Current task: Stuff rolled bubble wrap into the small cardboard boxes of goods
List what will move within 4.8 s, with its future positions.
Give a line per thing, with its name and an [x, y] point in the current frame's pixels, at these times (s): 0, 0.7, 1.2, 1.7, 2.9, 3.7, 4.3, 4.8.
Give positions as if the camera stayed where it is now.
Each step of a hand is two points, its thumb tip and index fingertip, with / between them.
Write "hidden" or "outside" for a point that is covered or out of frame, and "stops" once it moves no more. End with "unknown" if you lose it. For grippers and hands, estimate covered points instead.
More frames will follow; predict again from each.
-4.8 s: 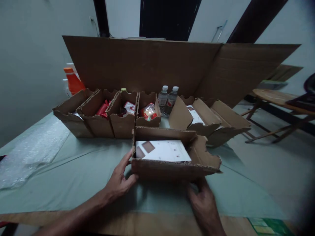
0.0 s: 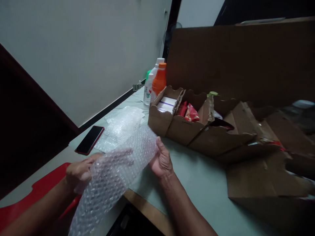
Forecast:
long bubble wrap strip: [116, 172] outside outside [220, 227] [210, 207] [219, 225] [223, 235] outside
right hand: [155, 135]/[146, 137] [216, 204]/[213, 189] outside outside [201, 235]/[193, 223] outside/[209, 226] [210, 222]/[200, 212] outside

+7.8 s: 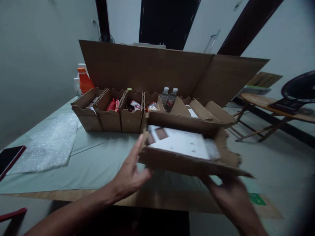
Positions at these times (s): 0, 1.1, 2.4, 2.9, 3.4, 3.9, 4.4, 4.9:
cardboard box with white carton: [186, 149] [191, 145] [177, 118] [171, 110] stops
cardboard box with cracker packet: [153, 106] [153, 106] [153, 106] [153, 106] [155, 110] [167, 143] [174, 154] [155, 132]
left hand: [155, 162]/[149, 134] [167, 153]/[158, 138] [171, 160]/[166, 145] [170, 163]/[168, 149] unknown
right hand: [200, 164]/[202, 162] [196, 170]/[197, 167] [176, 137]/[177, 140] [172, 136]/[171, 138] [156, 121]/[152, 120] [189, 168]/[183, 163] [184, 176]/[188, 169] [166, 152]/[165, 148]

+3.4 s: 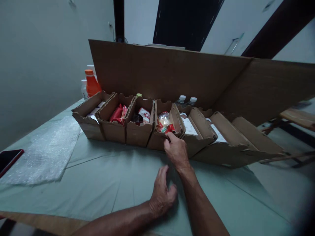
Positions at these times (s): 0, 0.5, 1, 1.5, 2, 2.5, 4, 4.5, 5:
cardboard box with cracker packet: [165, 126] [182, 186] [192, 202] [164, 156] [162, 156] [159, 157] [163, 153] stops
bubble wrap strip: hidden hidden hidden [52, 149] [52, 149] [52, 149] [52, 149] [56, 149] [133, 207]
right hand: [166, 139]/[161, 137] [215, 232]/[205, 217] [204, 233]/[208, 217] [176, 181]/[175, 174] [179, 183]/[178, 171] [176, 185]/[174, 174] [177, 178]/[177, 174] unknown

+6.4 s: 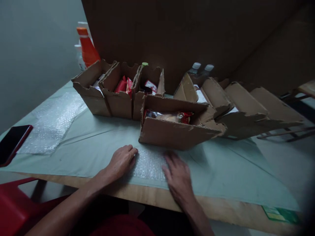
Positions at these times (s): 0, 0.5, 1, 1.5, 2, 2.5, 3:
bubble wrap strip: [150, 164] [154, 165] [135, 172] [122, 153] [122, 146] stops
left hand: [131, 156]/[135, 156] [129, 154]/[131, 150] [114, 143]/[118, 137] [117, 195]/[124, 169] [114, 162]/[118, 152] [114, 163]/[115, 152] [113, 158]/[116, 152]
right hand: [163, 166]/[163, 156] [177, 160]/[174, 153] [157, 181]/[152, 164] [127, 170]/[123, 167] [133, 174]/[127, 164] [127, 164]/[122, 162] [127, 163]/[122, 158]

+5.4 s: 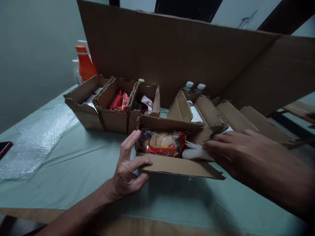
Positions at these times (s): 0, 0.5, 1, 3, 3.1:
cardboard box with cracker packet: [172, 149] [170, 147] [168, 143] [186, 151] [185, 150]
bubble wrap strip: [196, 152] [183, 152] hidden hidden hidden
left hand: [141, 166]/[151, 163] [142, 161]/[150, 151] [150, 154]/[136, 129] [184, 201]/[167, 158] [183, 201]/[167, 158]
right hand: [204, 147]/[204, 153] [189, 146]/[183, 144] [197, 165]/[198, 152] [202, 179]/[192, 174] [202, 181]/[192, 174]

